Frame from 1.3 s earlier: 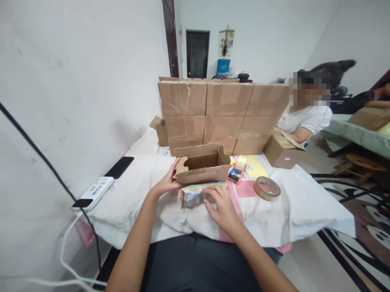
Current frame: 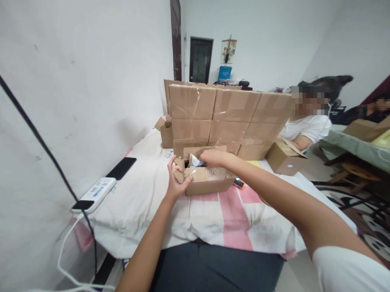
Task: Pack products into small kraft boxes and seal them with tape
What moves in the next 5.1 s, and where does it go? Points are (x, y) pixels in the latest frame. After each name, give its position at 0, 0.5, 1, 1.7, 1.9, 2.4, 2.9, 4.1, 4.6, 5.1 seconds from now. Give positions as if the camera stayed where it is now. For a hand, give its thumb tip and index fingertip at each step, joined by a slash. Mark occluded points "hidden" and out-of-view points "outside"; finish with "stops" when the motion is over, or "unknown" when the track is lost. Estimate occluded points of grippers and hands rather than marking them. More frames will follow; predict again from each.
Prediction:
small kraft box: (206, 174) (212, 172) (212, 176) (210, 176) (207, 176) (205, 175) (207, 177) (220, 173) stops
orange and blue tape dispenser: (239, 183) (239, 183) (239, 183) (239, 183) (239, 183) (239, 183) (239, 183) (241, 188) (247, 184) (246, 182)
left hand: (191, 176)/(184, 170) (196, 177)/(187, 158) (202, 165)/(206, 163) (189, 175)/(184, 164) (196, 170)/(193, 164) (188, 165)/(176, 154) (202, 171)/(201, 170) (243, 178)/(237, 158) (250, 191)/(249, 195) (248, 198)/(244, 198)
right hand: (206, 166)/(204, 168) (239, 143)/(235, 147) (236, 158)/(231, 158) (231, 156)/(225, 158) (227, 160)/(222, 162) (222, 166)/(223, 153) (227, 165)/(222, 167) (259, 172)/(242, 166) (266, 175)/(251, 172) (270, 176)/(259, 177)

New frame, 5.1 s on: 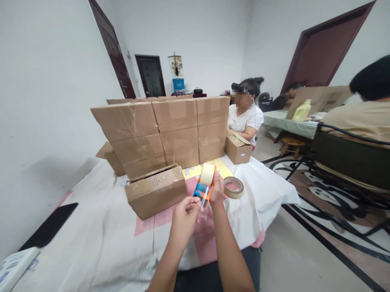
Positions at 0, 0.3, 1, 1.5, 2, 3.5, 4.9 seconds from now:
orange and blue tape dispenser: (205, 184) (207, 183) (208, 186) (209, 186) (209, 186) (207, 189) (202, 172)
left hand: (201, 203)/(200, 204) (198, 205)/(196, 210) (203, 208)/(198, 212) (203, 205)/(198, 211) (199, 203)/(198, 213) (201, 209)/(193, 215) (154, 211)/(153, 205)

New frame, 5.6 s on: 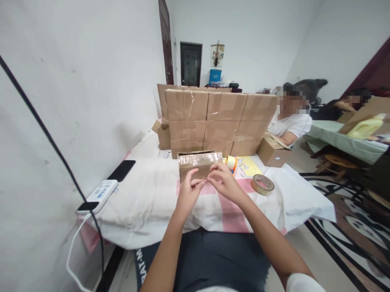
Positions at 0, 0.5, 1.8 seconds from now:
piece of clear tape: (205, 180) (207, 161) hidden
left hand: (204, 182)/(198, 171) (195, 164)/(198, 154) (196, 175)/(201, 168)
right hand: (208, 179)/(207, 182) (208, 157)/(208, 160) (215, 187)/(216, 161)

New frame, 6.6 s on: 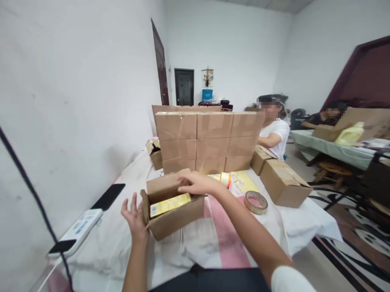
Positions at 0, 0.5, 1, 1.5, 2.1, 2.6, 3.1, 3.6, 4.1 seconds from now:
orange and blue tape dispenser: (225, 181) (225, 181) (225, 181) (225, 181) (225, 181) (225, 181) (225, 187) (235, 184) (231, 191)
small kraft box: (175, 209) (188, 204) (187, 204) (188, 205) (187, 205) (187, 206) (191, 204) (195, 201) (187, 190)
left hand: (144, 202)/(132, 197) (167, 196)/(159, 187) (162, 196)/(167, 197) (167, 200)/(169, 200) (172, 199)/(170, 203) (171, 199)/(171, 203) (175, 196)/(175, 197) (190, 208)/(190, 196) (213, 189)/(213, 180)
right hand: (184, 189)/(181, 183) (221, 189)/(205, 188) (208, 194)/(210, 181) (210, 193)/(206, 185) (207, 190)/(201, 190) (208, 190)/(202, 190) (228, 179)/(229, 179) (241, 176)/(237, 177) (239, 180)/(231, 180)

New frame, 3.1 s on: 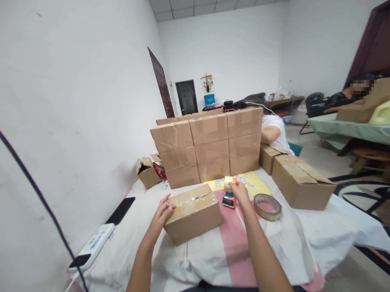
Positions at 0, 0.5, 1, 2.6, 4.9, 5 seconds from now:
orange and blue tape dispenser: (230, 192) (238, 189) (229, 197) (242, 198) (244, 200) (245, 200)
small kraft box: (192, 214) (196, 211) (189, 199) stops
left hand: (172, 207)/(174, 208) (189, 219)/(188, 206) (208, 196)/(209, 187) (242, 210)/(246, 218) (245, 232)/(249, 245) (250, 235)/(255, 246)
right hand: (231, 183)/(233, 183) (242, 179)/(240, 180) (235, 185)/(229, 185) (251, 192)/(241, 191) (262, 188)/(251, 191) (264, 187)/(253, 196)

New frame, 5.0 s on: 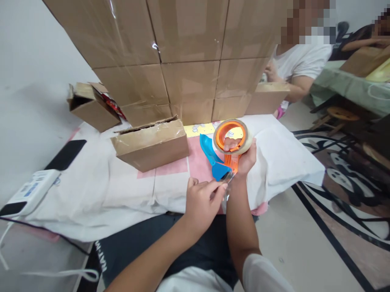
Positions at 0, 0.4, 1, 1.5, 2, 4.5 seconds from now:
left hand: (222, 184)/(224, 193) (221, 182)/(221, 189) (217, 178)/(219, 188) (215, 176)/(214, 187) (214, 174)/(215, 180) (214, 173)/(213, 177)
right hand: (255, 135)/(236, 146) (253, 133)/(234, 149) (249, 134)/(237, 136) (248, 135)/(236, 139) (245, 134)/(233, 137) unknown

